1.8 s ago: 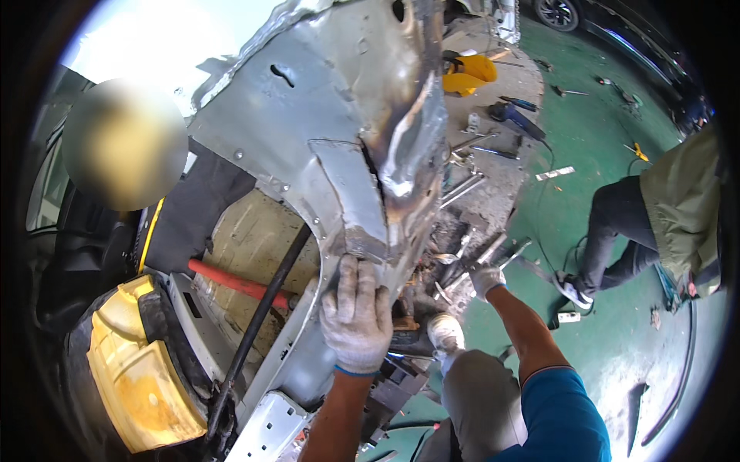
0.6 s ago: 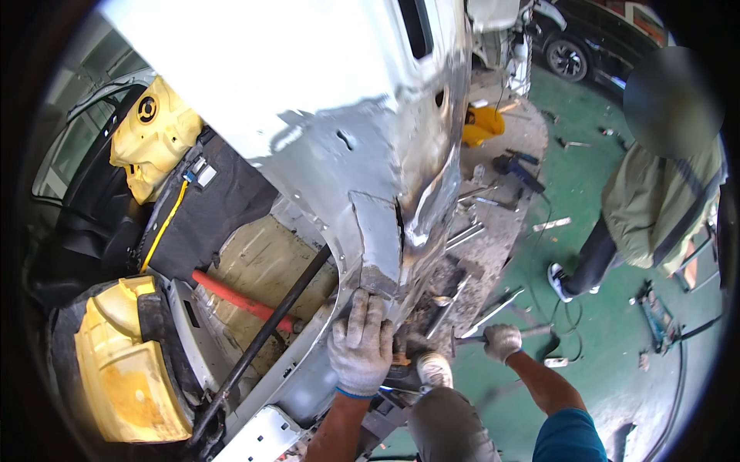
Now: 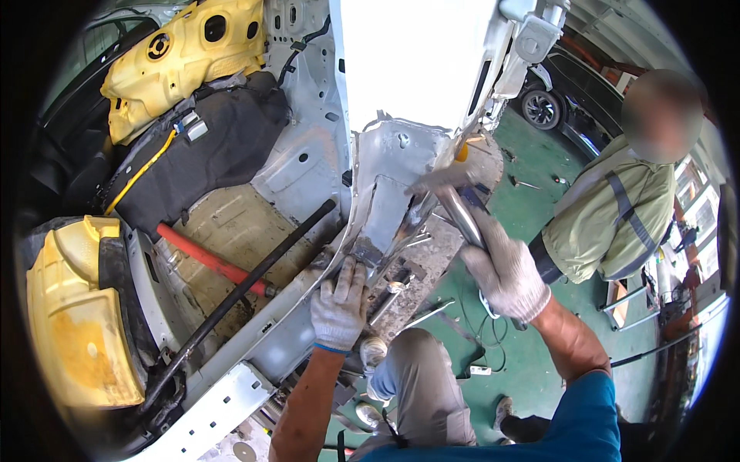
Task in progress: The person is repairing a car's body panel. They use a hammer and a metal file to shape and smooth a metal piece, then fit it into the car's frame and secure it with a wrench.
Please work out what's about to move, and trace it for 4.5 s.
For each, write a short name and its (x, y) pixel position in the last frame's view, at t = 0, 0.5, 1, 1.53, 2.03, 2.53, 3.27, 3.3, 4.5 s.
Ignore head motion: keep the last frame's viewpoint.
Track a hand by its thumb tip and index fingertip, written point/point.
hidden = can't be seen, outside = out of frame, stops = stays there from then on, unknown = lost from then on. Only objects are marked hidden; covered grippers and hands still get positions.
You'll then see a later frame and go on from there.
body hammer with metal handle: (465, 222) (465, 206) (482, 227) (406, 251) (409, 243) (425, 238) (435, 273) (435, 272) (455, 203)
gray sheet metal patch: (383, 217) (390, 219) (390, 217) (367, 212) (386, 217) (392, 217) (395, 211) stops
left hand: (363, 291)/(359, 266) (365, 292)/(360, 266) (364, 290)/(360, 266) (360, 293)/(359, 268) (374, 284)/(364, 260) (394, 269)/(385, 240) (389, 269)/(386, 239) stops
right hand: (467, 254)/(473, 209) (464, 237)/(468, 178) (465, 256)/(472, 220) (407, 245)/(399, 208) (415, 236)/(401, 209) (421, 230)/(411, 206) (420, 264)/(409, 236) (420, 268)/(411, 238) (439, 219)/(437, 189)

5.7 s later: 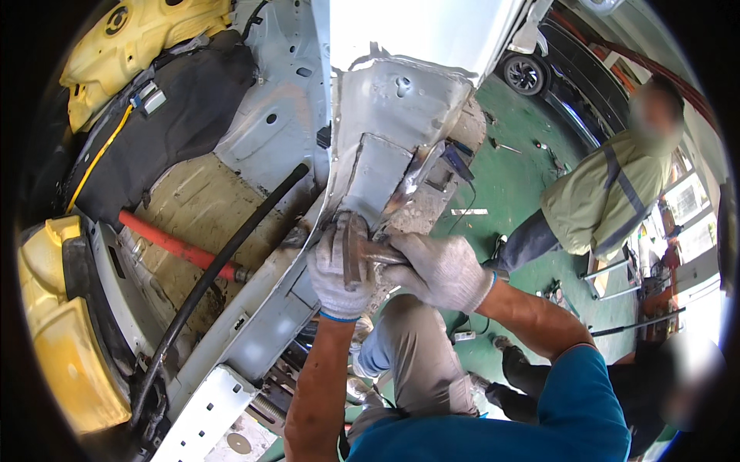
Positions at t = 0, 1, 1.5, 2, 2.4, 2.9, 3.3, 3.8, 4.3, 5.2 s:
body hammer with metal handle: (391, 254) (400, 259) (420, 290) (424, 325) (428, 326) (433, 324) (434, 321) (438, 317) (451, 322) (357, 297)
gray sheet metal patch: (373, 182) (366, 186) (356, 186) (344, 181) (338, 183) (283, 189) (213, 201) (179, 230) (191, 252) (191, 252)
left hand: (363, 250)/(356, 223) (365, 248)/(353, 224) (360, 240)/(353, 219) (354, 243)/(350, 217) (364, 243)/(344, 214) (350, 255)/(322, 240) (205, 251)/(197, 236) (182, 265)/(177, 268) (275, 288)/(255, 264) (268, 278)/(273, 259)
right hand: (391, 276)/(396, 243) (392, 283)/(396, 250) (407, 309)/(411, 282) (405, 337)/(408, 316) (407, 335)/(412, 318) (415, 334)/(418, 317) (421, 328)/(426, 312) (427, 324)/(431, 310) (430, 329)/(431, 316) (329, 315)/(326, 316)

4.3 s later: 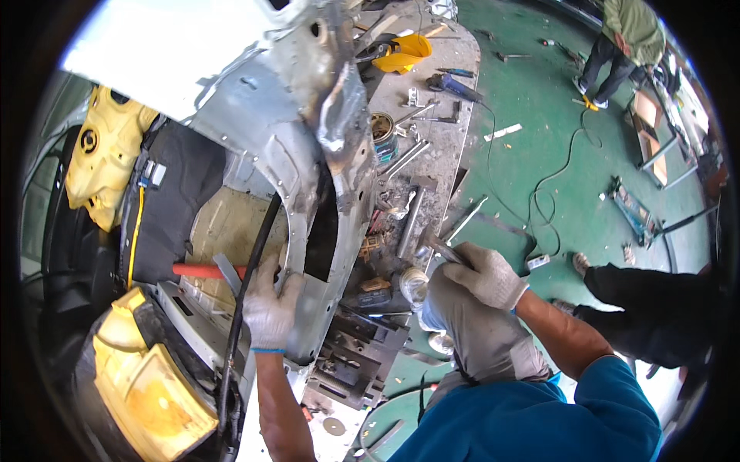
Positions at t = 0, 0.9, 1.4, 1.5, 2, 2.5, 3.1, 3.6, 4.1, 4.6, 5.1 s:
body hammer with metal handle: (457, 258) (355, 260) (347, 256) (353, 241) (333, 213) (438, 303) (401, 271) stops
steel slide hammer with hook: (462, 223) (462, 223) (462, 223) (462, 223) (462, 223) (462, 223) (462, 223) (462, 223) (479, 203) (564, 202) (492, 343)
left hand: (291, 275)/(272, 261) (288, 268)/(288, 251) (289, 267)/(291, 255) (291, 267)/(293, 254) (295, 262)/(293, 257) (290, 260)/(290, 256) (233, 288)/(227, 277) unknown
right hand: (446, 270)/(451, 256) (344, 284)/(349, 284) (336, 277)/(348, 281) (339, 267)/(349, 268) (323, 242)/(338, 244) (431, 317)/(439, 318) (407, 291)/(408, 288) (445, 258)/(458, 262) (451, 251)/(453, 251) (552, 287)/(543, 283) (551, 336)/(551, 318)

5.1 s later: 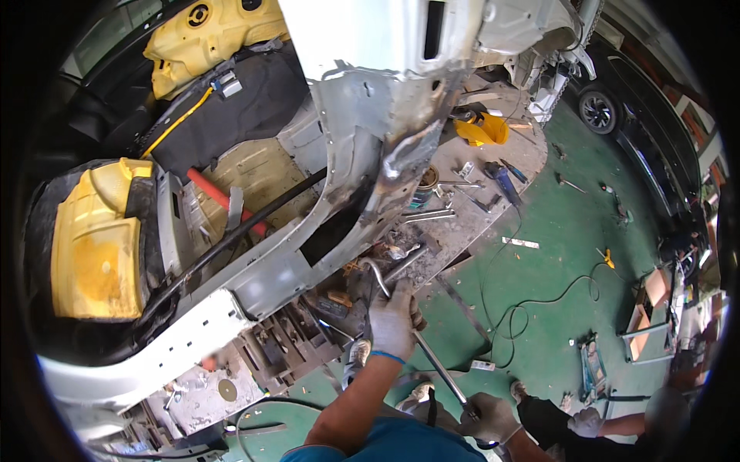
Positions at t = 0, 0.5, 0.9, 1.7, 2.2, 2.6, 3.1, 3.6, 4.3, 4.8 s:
steel slide hammer with hook: (436, 364) (422, 323) (422, 310) (426, 312) (436, 297) (445, 300) (453, 297) (448, 283) (461, 291) (457, 287)
left hand: (407, 281)/(410, 285) (397, 247)/(415, 241) (394, 228)/(404, 235) (396, 225)/(406, 234) (405, 219)/(415, 230) (411, 223)/(422, 230) (420, 214)/(436, 216) (425, 214)/(437, 215) (430, 204)/(447, 208) (431, 204)/(448, 209)
right hand: (461, 426)/(469, 412) (448, 413)/(466, 398) (455, 405)/(470, 390) (460, 412)/(473, 393) (465, 383)/(484, 369) (482, 400)/(500, 381) (486, 400)/(501, 379) (464, 343)/(482, 326) (491, 415)/(507, 388) (477, 377)/(493, 350)

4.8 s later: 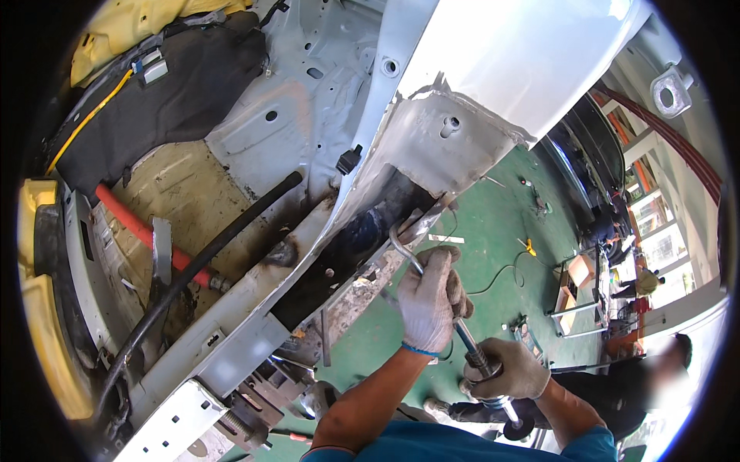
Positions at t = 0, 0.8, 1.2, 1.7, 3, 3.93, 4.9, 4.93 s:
steel slide hammer with hook: (462, 330) (434, 351) (438, 346) (441, 345) (429, 344) (450, 327) (457, 333) (457, 332)
left hand: (441, 253)/(456, 256) (400, 278)/(413, 279) (409, 273)/(420, 275) (406, 276)/(416, 279) (401, 268)/(411, 274) (409, 255)/(419, 257) (421, 254)/(428, 259) (420, 255)/(427, 259)
right hand: (480, 398)/(484, 371) (470, 427)/(467, 401) (463, 410)/(460, 399) (473, 402)/(475, 396) (459, 407)/(465, 400) (474, 368)/(474, 364) (474, 376)/(474, 373) (476, 381)/(476, 377)

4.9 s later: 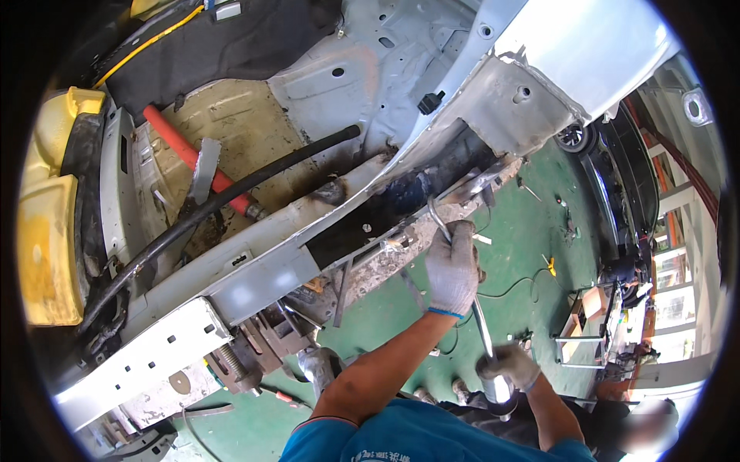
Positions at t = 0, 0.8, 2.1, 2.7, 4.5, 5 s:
steel slide hammer with hook: (478, 313) (438, 337) (483, 309) (482, 305) (392, 312) (382, 305)
left hand: (463, 224)/(467, 231) (409, 258)/(410, 264) (471, 220)/(477, 228) (465, 222)/(473, 228) unknown
right hand: (482, 370)/(482, 367) (446, 397)/(447, 394) (492, 385)/(497, 379) (492, 370)/(493, 364) (368, 329)/(372, 331) (373, 373)/(374, 375)

